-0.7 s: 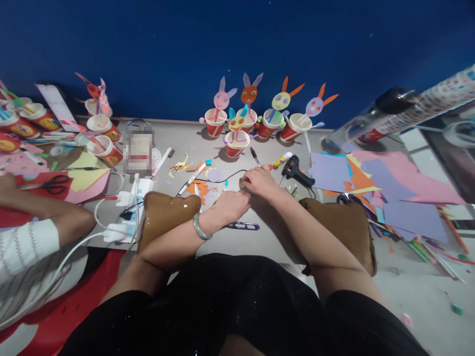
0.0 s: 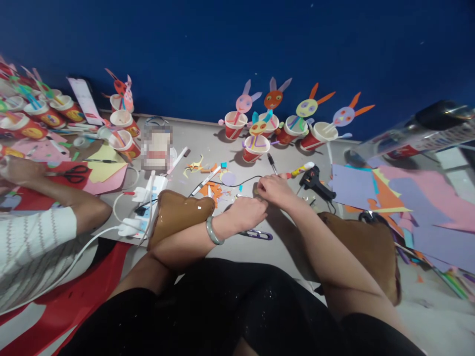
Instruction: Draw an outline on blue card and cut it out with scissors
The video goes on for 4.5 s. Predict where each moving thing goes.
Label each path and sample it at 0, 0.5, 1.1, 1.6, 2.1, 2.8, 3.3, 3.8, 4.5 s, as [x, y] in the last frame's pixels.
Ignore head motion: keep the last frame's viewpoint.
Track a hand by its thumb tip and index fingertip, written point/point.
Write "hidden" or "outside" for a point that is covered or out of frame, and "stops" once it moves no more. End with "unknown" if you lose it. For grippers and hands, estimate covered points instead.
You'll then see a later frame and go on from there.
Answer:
small yellow paper cutout: [264, 193] [264, 193] [264, 193] [264, 193] [259, 190] [260, 188] [274, 190] [273, 191] [275, 195]
left hand: [266, 212]/[261, 208] [265, 212]/[261, 210] [264, 211]/[261, 210] [264, 212]/[261, 212] [264, 213]/[260, 211] [264, 206]/[257, 206] [272, 193]/[267, 191] [272, 193]/[266, 194] [276, 199]/[268, 199]
right hand: [259, 188]/[261, 192] [266, 186]/[266, 189] [267, 186]/[268, 189] [266, 185]/[268, 187] [261, 188]/[259, 190] [264, 186]/[262, 189] [279, 186]/[279, 190] [280, 186]/[278, 190] [280, 193]/[275, 195]

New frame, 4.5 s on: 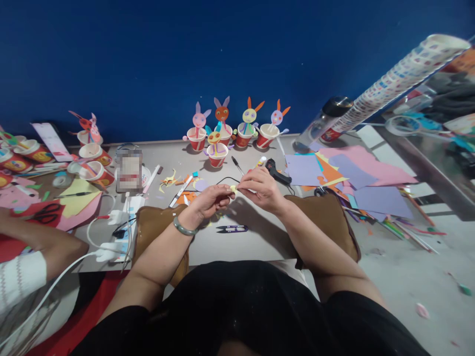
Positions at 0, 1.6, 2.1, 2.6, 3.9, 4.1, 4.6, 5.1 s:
small yellow paper cutout: [233, 189] [244, 148] [240, 148] [235, 145] [230, 162] [230, 163] [234, 155] [234, 150]
left hand: [233, 191]/[230, 194] [213, 153]/[204, 148] [211, 156]/[198, 149] [218, 149]/[208, 147] [224, 169]/[226, 167] [225, 169]/[227, 168] [219, 156]/[208, 152] unknown
right hand: [238, 187]/[236, 189] [240, 150]/[244, 152] [236, 147]/[241, 150] [237, 150]/[237, 146] [232, 165]/[231, 162] [230, 165]/[230, 166] [236, 154]/[238, 157] [233, 149]/[237, 152]

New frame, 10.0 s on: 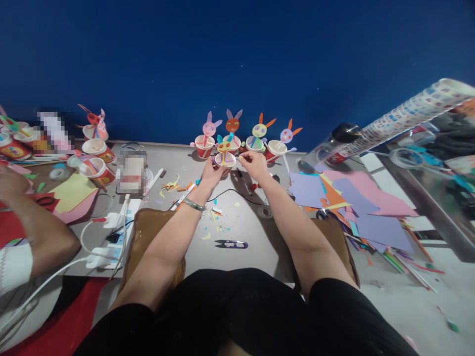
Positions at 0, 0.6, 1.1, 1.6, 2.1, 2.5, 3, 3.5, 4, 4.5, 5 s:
small yellow paper cutout: [237, 204] [237, 204] [237, 204] [237, 204] [237, 204] [237, 204] [237, 204] [236, 203] [236, 201] [242, 190] [244, 181]
left hand: [226, 165]/[220, 158] [226, 166]/[220, 158] [226, 166]/[220, 158] [227, 165]/[220, 159] [225, 166]/[216, 157] [216, 159]/[206, 150] [206, 153]/[202, 147] [211, 154]/[205, 147] [215, 153]/[210, 149] [229, 164]/[228, 159] [243, 181]/[241, 181]
right hand: [240, 158]/[238, 158] [239, 157]/[238, 158] [238, 156]/[239, 158] [238, 157]/[239, 157] [249, 159]/[252, 153] [243, 204]/[240, 204] [242, 203]/[239, 202] [242, 203]/[239, 204] [237, 206]/[239, 208] [242, 190]/[245, 193] [248, 180]/[250, 185]

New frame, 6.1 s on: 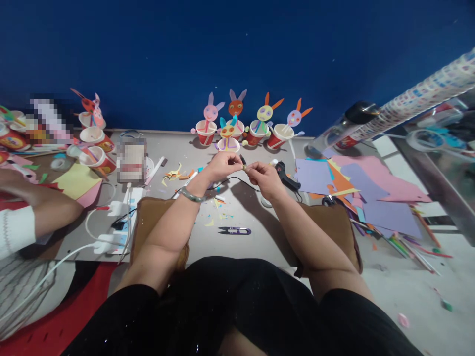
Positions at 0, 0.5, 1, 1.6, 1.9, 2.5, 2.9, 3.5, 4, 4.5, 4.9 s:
small yellow paper cutout: [245, 167] [239, 161] [221, 154] [219, 149] [218, 149] [216, 146] stops
left hand: [241, 167]/[241, 167] [225, 151]/[223, 147] [214, 152]/[212, 142] [216, 150]/[213, 147] [218, 150]/[214, 150] [217, 148]/[213, 148] [218, 146]/[213, 147] [216, 144]/[214, 146] [216, 145]/[214, 146] [216, 145]/[210, 136] [214, 145]/[209, 136]
right hand: [242, 167]/[247, 171] [239, 161]/[242, 165] [219, 151]/[224, 158] [217, 146]/[220, 154] [217, 147]/[219, 154] [225, 159]/[224, 158] [227, 159]/[224, 154] stops

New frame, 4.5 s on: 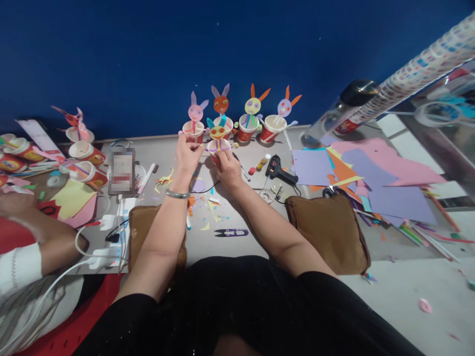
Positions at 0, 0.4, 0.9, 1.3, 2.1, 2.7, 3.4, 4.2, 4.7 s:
left hand: [204, 146]/[197, 138] [202, 147]/[195, 138] [205, 151]/[200, 138] [206, 150]/[203, 148] stops

